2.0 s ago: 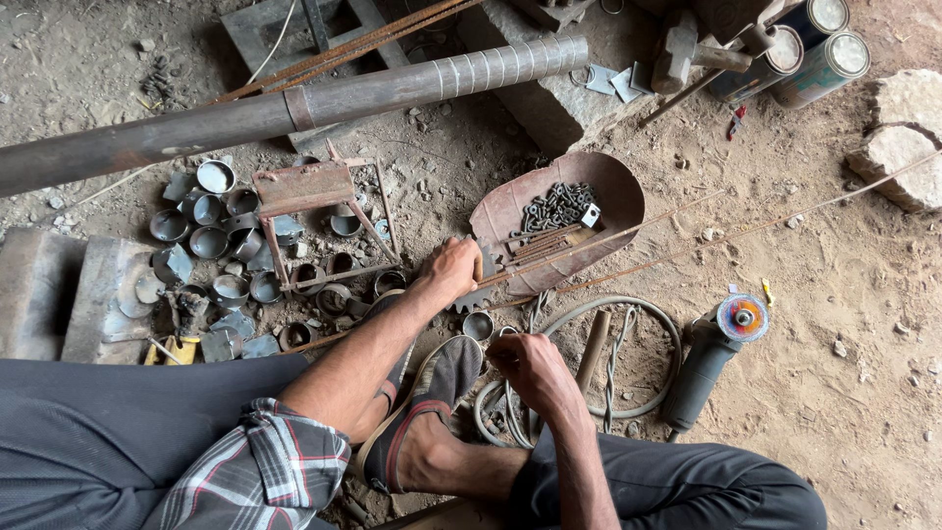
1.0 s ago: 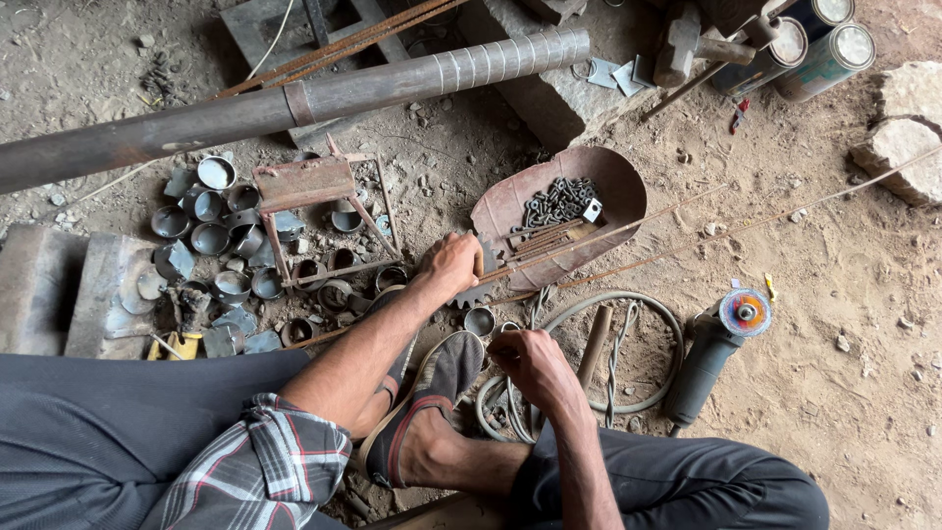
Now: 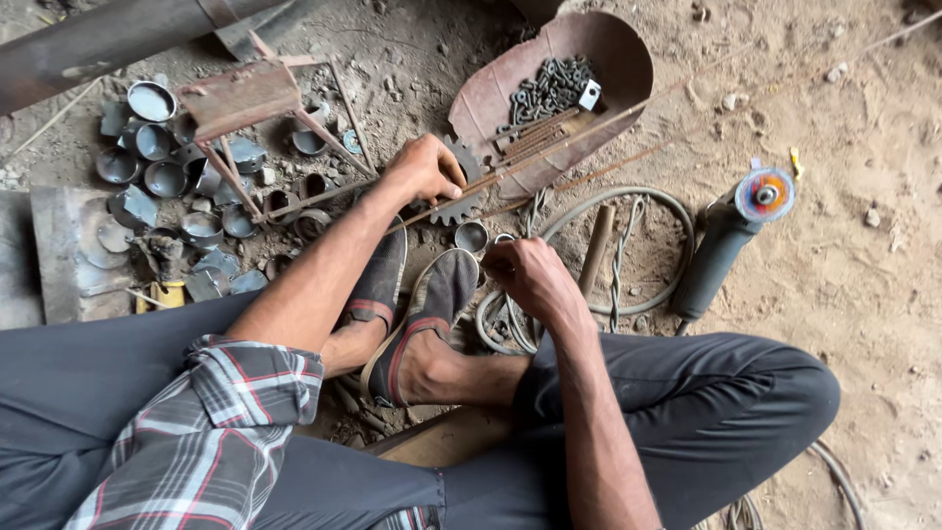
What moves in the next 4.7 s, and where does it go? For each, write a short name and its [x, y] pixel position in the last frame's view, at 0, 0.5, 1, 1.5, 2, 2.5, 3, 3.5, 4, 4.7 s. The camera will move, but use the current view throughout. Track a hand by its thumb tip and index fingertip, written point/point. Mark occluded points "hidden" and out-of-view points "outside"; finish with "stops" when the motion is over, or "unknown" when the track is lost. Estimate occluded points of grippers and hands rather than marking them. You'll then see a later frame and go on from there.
short rusty rod piece: [483, 180] [485, 180] [485, 179] [486, 179] [488, 187] [490, 194] [491, 195] [493, 192] [490, 193] [498, 194]
left hand: [458, 196]/[461, 184] [460, 196]/[464, 183] [460, 197]/[463, 184] [461, 197]/[463, 184] [465, 204]/[470, 189] [467, 210]/[467, 202] [467, 211]/[470, 202] [467, 207]/[469, 199] [465, 205]/[468, 197] [466, 191]/[468, 187]
right hand: [489, 268]/[487, 262] [492, 267]/[488, 261] [492, 268]/[488, 262] [491, 266]/[488, 262] [490, 274]/[489, 269] [489, 285]/[486, 280] [489, 282]/[488, 277] [489, 281]/[486, 276] [487, 280]/[484, 275] [456, 271]/[455, 264]

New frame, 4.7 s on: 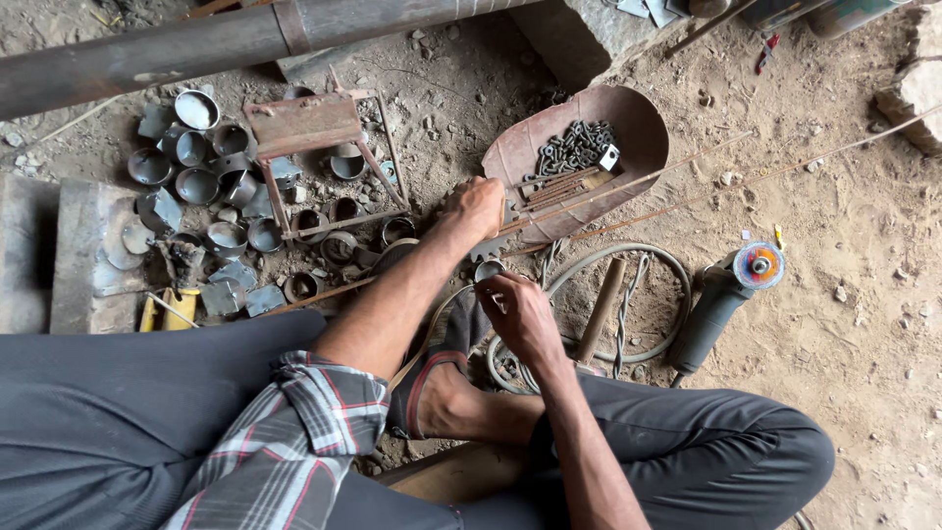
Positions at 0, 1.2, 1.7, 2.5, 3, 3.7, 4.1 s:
short rusty rod piece: [514, 224] [520, 223] [519, 223] [518, 222] [510, 219] [461, 225] [459, 230]
thin white chalk stick: [499, 303] hidden hidden hidden hidden [526, 270] [525, 268]
left hand: [483, 217]/[485, 214] [487, 211]/[488, 217] [491, 210]/[491, 210] [491, 207]/[492, 209] [489, 223]/[493, 216] [448, 255]/[439, 235] [437, 242]/[442, 237]
right hand: [480, 295]/[478, 288] [469, 313]/[466, 277] [462, 322]/[461, 284] [465, 306]/[470, 280] [476, 296]/[482, 273] [522, 275]/[526, 263] [526, 274]/[531, 264]

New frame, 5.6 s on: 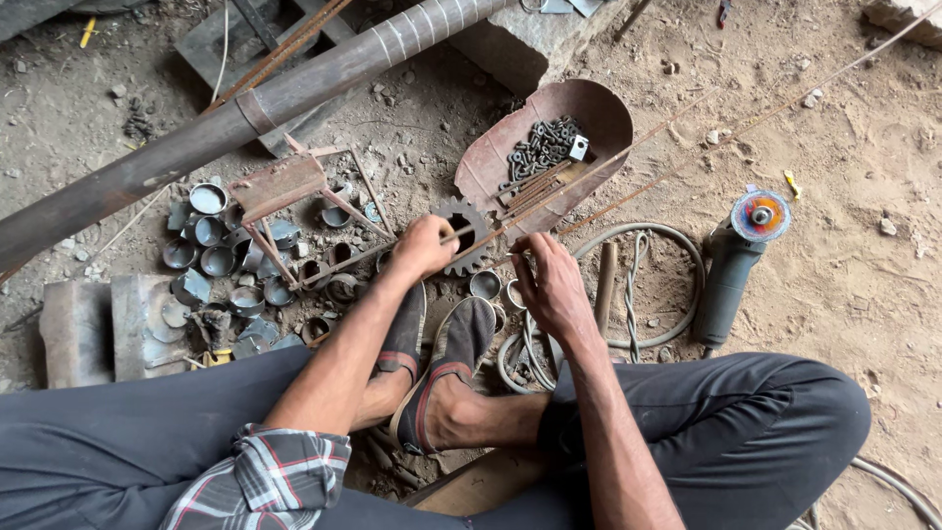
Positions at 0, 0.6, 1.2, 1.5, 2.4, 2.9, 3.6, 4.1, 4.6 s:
short rusty rod piece: [458, 233] [480, 235] [481, 235] [482, 234] [489, 233] stops
thin white chalk stick: [505, 258] [509, 250] [526, 245] [524, 246] [526, 248] [525, 250] [536, 246] stops
left hand: [451, 246]/[449, 246] [462, 241]/[464, 234] [464, 242]/[467, 235] [467, 242]/[469, 234] [469, 245]/[472, 237] [471, 246]/[474, 239] stops
right hand: [512, 260]/[519, 254] [517, 251]/[525, 248] [532, 247]/[538, 244] [532, 245]/[537, 244] [529, 250]/[535, 243] [529, 251]/[536, 244] [539, 249]/[546, 249] stops

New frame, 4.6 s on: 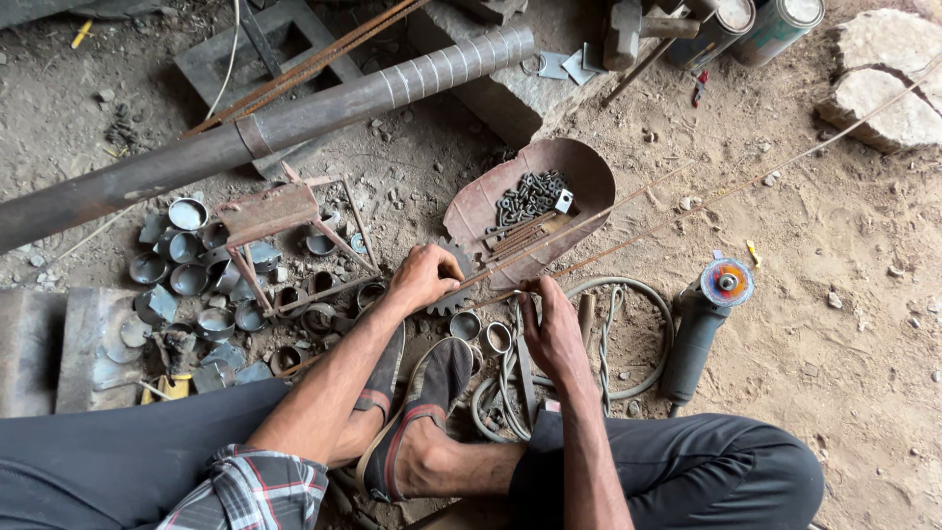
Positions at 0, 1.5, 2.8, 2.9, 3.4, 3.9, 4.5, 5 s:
short rusty rod piece: [474, 275] [478, 270] [494, 270] stops
thin white chalk stick: [520, 291] [517, 288] [454, 289] stops
left hand: [457, 287]/[459, 279] [460, 280]/[461, 273] [478, 283]/[476, 272] [478, 282]/[476, 272] [477, 280]/[477, 270] stops
right hand: [521, 295]/[529, 296] [520, 292]/[529, 290] [439, 303]/[447, 303] stops

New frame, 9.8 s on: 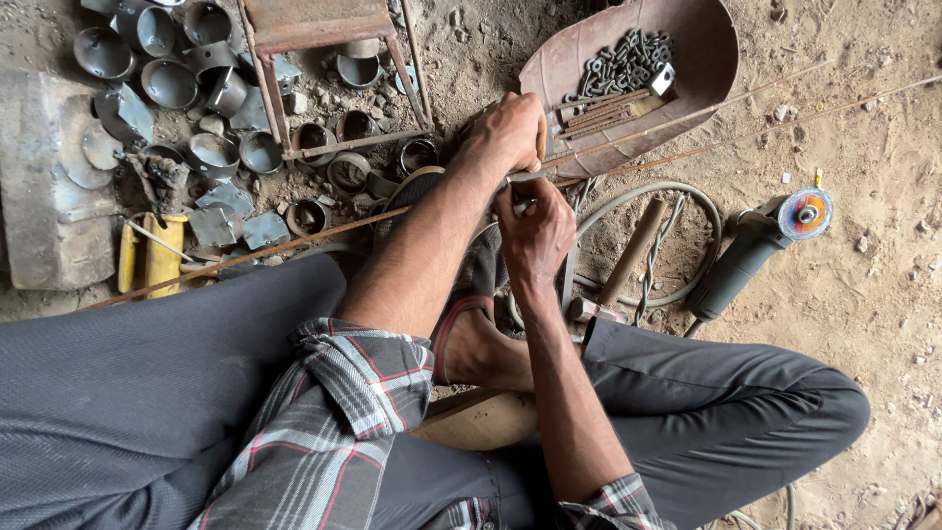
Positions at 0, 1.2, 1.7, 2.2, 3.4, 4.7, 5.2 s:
long thin rusty rod: [548, 162] [548, 158] [525, 186] [525, 186] [530, 190] [538, 169] [546, 163]
short rusty rod piece: [556, 159] [555, 155] [537, 105] hidden hidden hidden hidden
thin white chalk stick: [523, 177] [519, 175] hidden hidden [587, 234] [594, 226] [591, 227]
left hand: [532, 168]/[533, 155] [529, 164]/[529, 143] [510, 117]/[516, 109] [437, 166]/[442, 153] [419, 197]/[430, 179] [448, 159]/[456, 147] [469, 157]/[470, 144]
right hand: [506, 188]/[516, 195] [501, 192]/[513, 197] [498, 229]/[499, 204] [533, 268]/[543, 258] [593, 244]/[595, 238] [596, 234]/[600, 230] [595, 236]/[600, 231]

